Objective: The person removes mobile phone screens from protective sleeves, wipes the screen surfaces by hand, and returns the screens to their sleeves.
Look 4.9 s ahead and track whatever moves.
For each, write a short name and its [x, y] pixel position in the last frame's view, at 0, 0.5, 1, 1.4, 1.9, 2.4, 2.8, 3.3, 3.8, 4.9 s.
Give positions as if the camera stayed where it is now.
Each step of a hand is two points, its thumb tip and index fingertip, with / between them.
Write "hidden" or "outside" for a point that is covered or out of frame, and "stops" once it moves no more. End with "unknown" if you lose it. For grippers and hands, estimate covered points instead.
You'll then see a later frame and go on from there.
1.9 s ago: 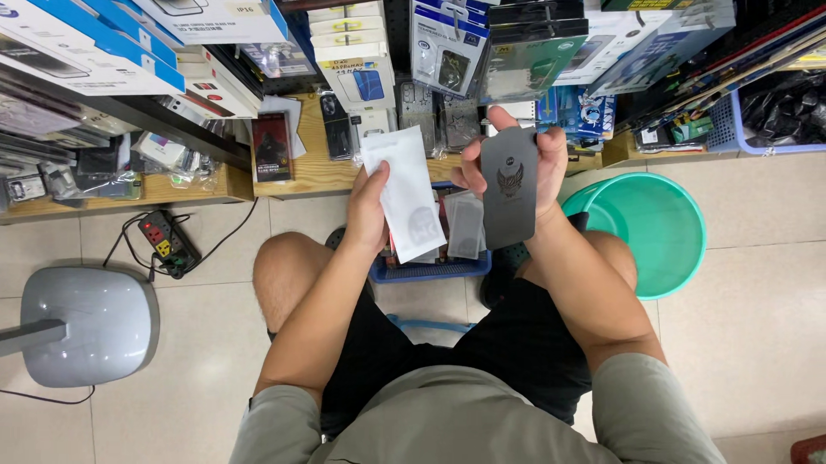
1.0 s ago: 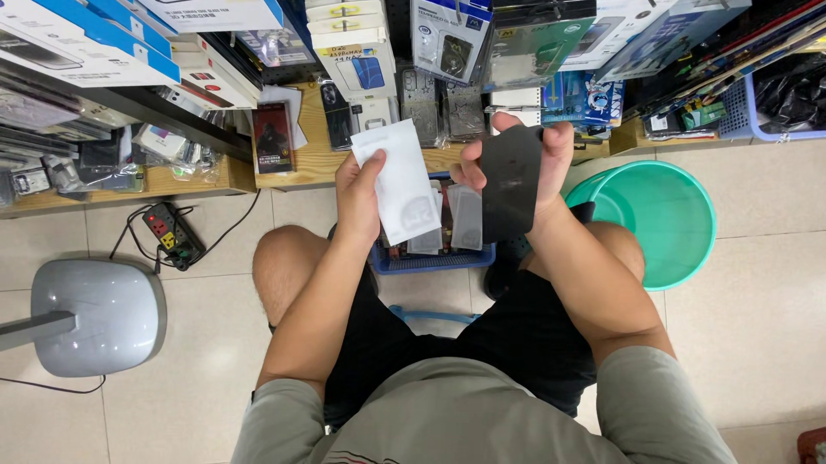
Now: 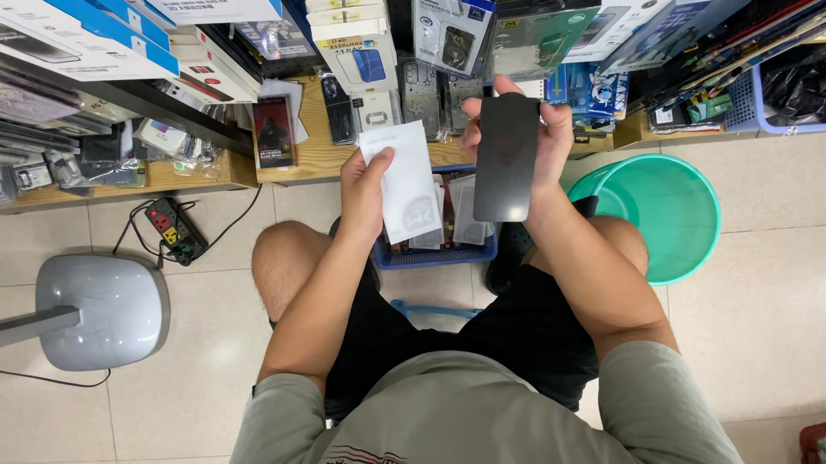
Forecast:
black phone screen with eagle logo: [506, 157] [502, 167] [493, 162] [487, 150] [443, 165] [449, 171] [476, 171] [505, 149] [508, 140] [492, 157]
white protective sleeve: [401, 180] [405, 184] [407, 187] [417, 191] [432, 199] [448, 225] [451, 220] [431, 214] [439, 207] [438, 226]
left hand: [389, 153]/[393, 142] [395, 154]/[398, 145] [403, 150]/[402, 153] [411, 156]/[412, 165] [437, 169]/[450, 160] [419, 171]/[467, 169] [427, 178]/[460, 172] [430, 171]/[432, 172] [434, 180]/[442, 178] [448, 193]/[441, 210]
right hand: [543, 104]/[499, 81] [543, 119]/[497, 95] [537, 122]/[483, 88] [515, 103]/[482, 82] [452, 123]/[457, 106] [497, 104]/[456, 97] [540, 88]/[478, 105] [581, 73]/[517, 91] [588, 67]/[521, 82] [553, 75]/[483, 98]

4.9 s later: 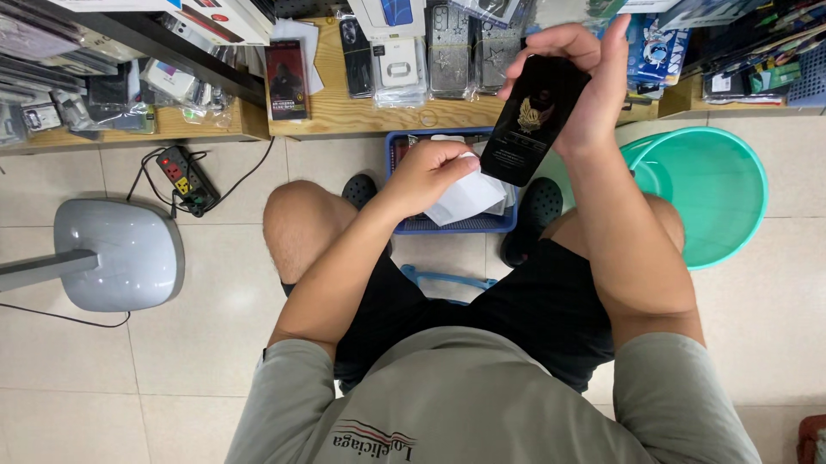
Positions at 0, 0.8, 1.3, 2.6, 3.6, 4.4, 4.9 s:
black phone screen with eagle logo: [533, 121] [514, 121] [506, 127] hidden hidden hidden hidden
white protective sleeve: [462, 195] [470, 191] [470, 189] [437, 149] [453, 180] [448, 178] [443, 179]
left hand: [476, 160]/[466, 178] [481, 160]/[481, 162] [466, 146]/[457, 151] [422, 126]/[423, 98] [405, 111]/[393, 83] [441, 176]/[440, 157] [452, 200]/[440, 192]
right hand: [622, 23]/[530, 49] [591, 28]/[514, 63] [580, 32]/[505, 70] [450, 142]/[448, 137] [469, 177]/[468, 174] [479, 188]/[510, 185] [495, 184]/[514, 185]

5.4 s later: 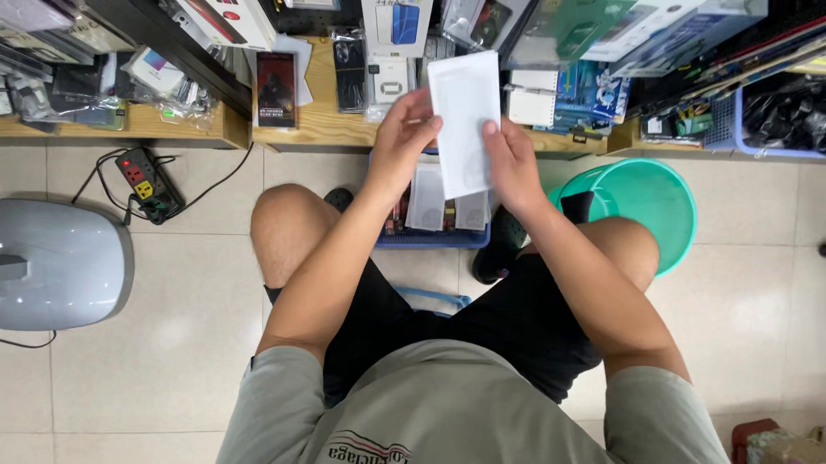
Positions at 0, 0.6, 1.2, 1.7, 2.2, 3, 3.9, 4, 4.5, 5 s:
black phone screen with eagle logo: hidden hidden hidden [437, 70] [428, 65] [532, 147] [491, 174] [487, 172] [477, 161] [469, 161]
white protective sleeve: [466, 124] [463, 86] [464, 92] [452, 98] [471, 104] [611, 177] [547, 164] [540, 160] [530, 120] [507, 132]
left hand: [446, 117]/[432, 90] [415, 86]/[489, 92] [413, 120]/[487, 121] [409, 115]/[480, 121] [409, 119]/[474, 129] [475, 175]/[525, 221] [462, 143]/[515, 163] [460, 142]/[512, 153] [448, 141]/[500, 152] [442, 142]/[478, 141]
right hand: [484, 118]/[468, 135] [440, 179]/[439, 176] [456, 184]/[449, 179] [444, 196]/[446, 194] [455, 203]/[454, 199] [588, 146]/[536, 93] [551, 127]/[506, 106] [544, 126]/[508, 101] [519, 175]/[524, 105] [496, 188]/[488, 121]

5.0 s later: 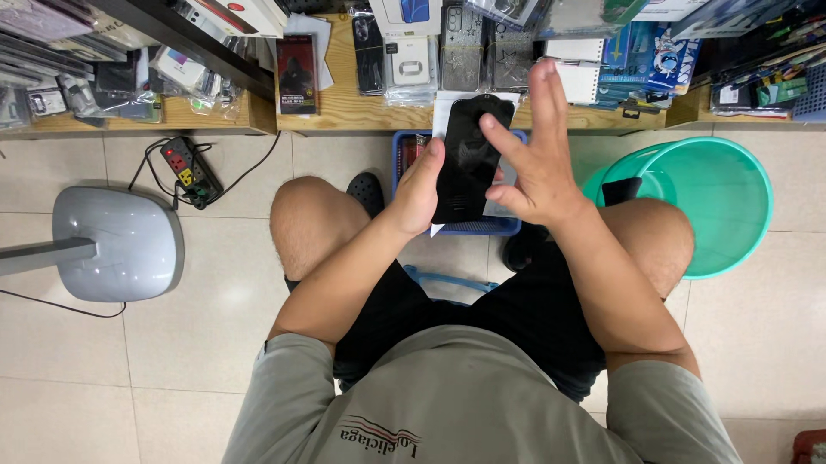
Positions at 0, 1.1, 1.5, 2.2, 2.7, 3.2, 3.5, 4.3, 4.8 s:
black phone screen with eagle logo: [471, 160] [474, 164] [468, 158] [425, 126] [480, 159] [473, 156] [475, 159] [478, 162] [464, 154]
white protective sleeve: [463, 164] [464, 167] [462, 162] [418, 133] [466, 162] [461, 160] [460, 163] [464, 166] [458, 161]
left hand: [438, 141]/[483, 136] [443, 142]/[480, 136] [437, 140]/[485, 137] [384, 95]/[453, 103] [455, 139]/[480, 118] [438, 139]/[466, 118] [449, 137]/[476, 113] [448, 143]/[478, 129] [429, 137]/[487, 140]
right hand: [494, 196]/[484, 121] [486, 194]/[480, 118] [498, 176]/[514, 89] [438, 254]/[417, 198] [484, 183]/[494, 104] [491, 168]/[503, 86] [452, 212]/[452, 133] [455, 209]/[453, 133] [484, 172]/[513, 86]

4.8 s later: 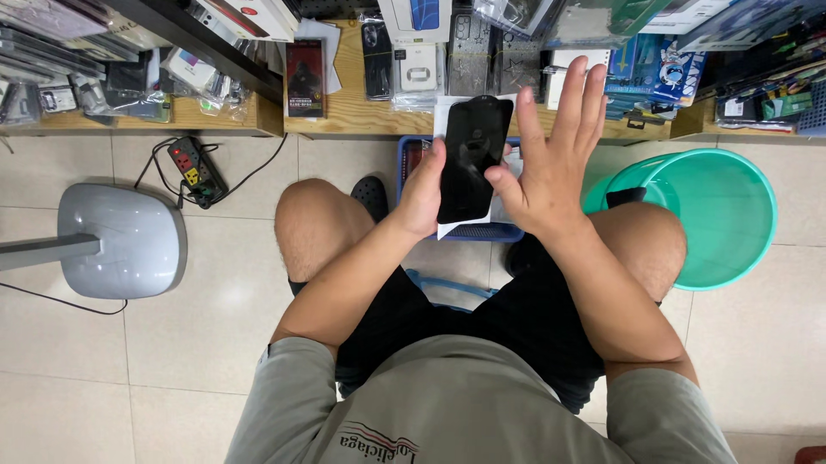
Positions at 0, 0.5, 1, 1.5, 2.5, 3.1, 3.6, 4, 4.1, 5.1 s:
black phone screen with eagle logo: [472, 160] [449, 139] [473, 150] [443, 128] [438, 136] [481, 164] [481, 169] [487, 178] [484, 175] [489, 163]
white protective sleeve: [466, 166] [441, 148] [463, 153] [437, 138] [436, 148] [470, 169] [474, 175] [477, 183] [474, 180] [470, 158]
left hand: [438, 142]/[495, 146] [416, 123]/[469, 115] [442, 139]/[475, 124] [402, 112]/[475, 109] [397, 116]/[468, 113] [450, 142]/[502, 151] [454, 147]/[496, 140] [457, 157]/[494, 148] [451, 156]/[497, 156] [472, 157]/[489, 122]
right hand: [492, 178]/[523, 95] [423, 248]/[412, 185] [450, 222]/[459, 141] [440, 258]/[421, 200] [477, 224]/[471, 157] [499, 209]/[490, 142] [476, 228]/[461, 162] [516, 187]/[511, 110] [521, 184]/[517, 104] [516, 167]/[527, 105]

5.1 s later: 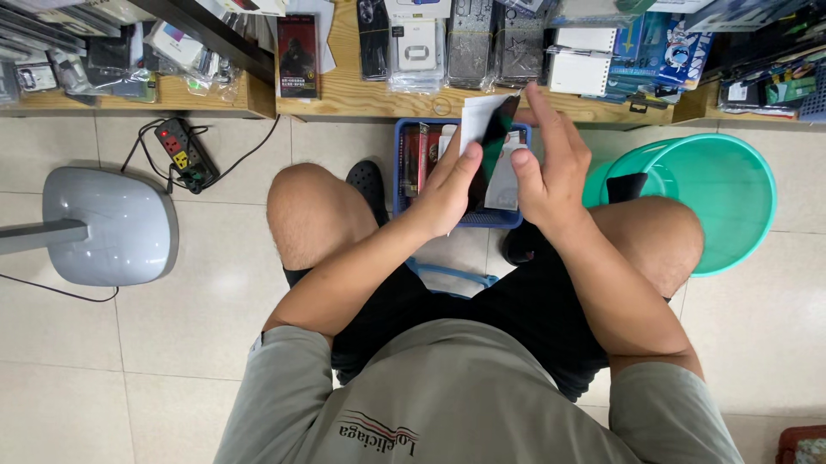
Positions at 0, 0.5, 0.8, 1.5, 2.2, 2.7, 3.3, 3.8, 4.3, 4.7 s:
black phone screen with eagle logo: [492, 150] [514, 148] [565, 138] [569, 162] [573, 137] [568, 143] [562, 151] [555, 141] [527, 129] [533, 135]
white protective sleeve: [472, 144] [472, 135] [435, 130] [452, 142] [460, 143] [461, 145] [463, 146] [468, 149] [490, 181] [492, 199]
left hand: [474, 143]/[491, 106] [468, 140]/[478, 107] [413, 108]/[434, 92] [446, 120]/[459, 99] [444, 117]/[458, 96] [444, 117]/[460, 95] [456, 118]/[454, 85] [471, 122]/[465, 87] [508, 153]/[515, 121] [510, 158]/[535, 136]
right hand: [521, 153]/[533, 88] [558, 103]/[531, 77] [632, 89]/[570, 61] [646, 117]/[570, 88] [641, 85]/[583, 61] [639, 103]/[571, 70] [633, 110]/[561, 73] [627, 99]/[561, 60] [555, 95]/[561, 82] [559, 100]/[574, 89]

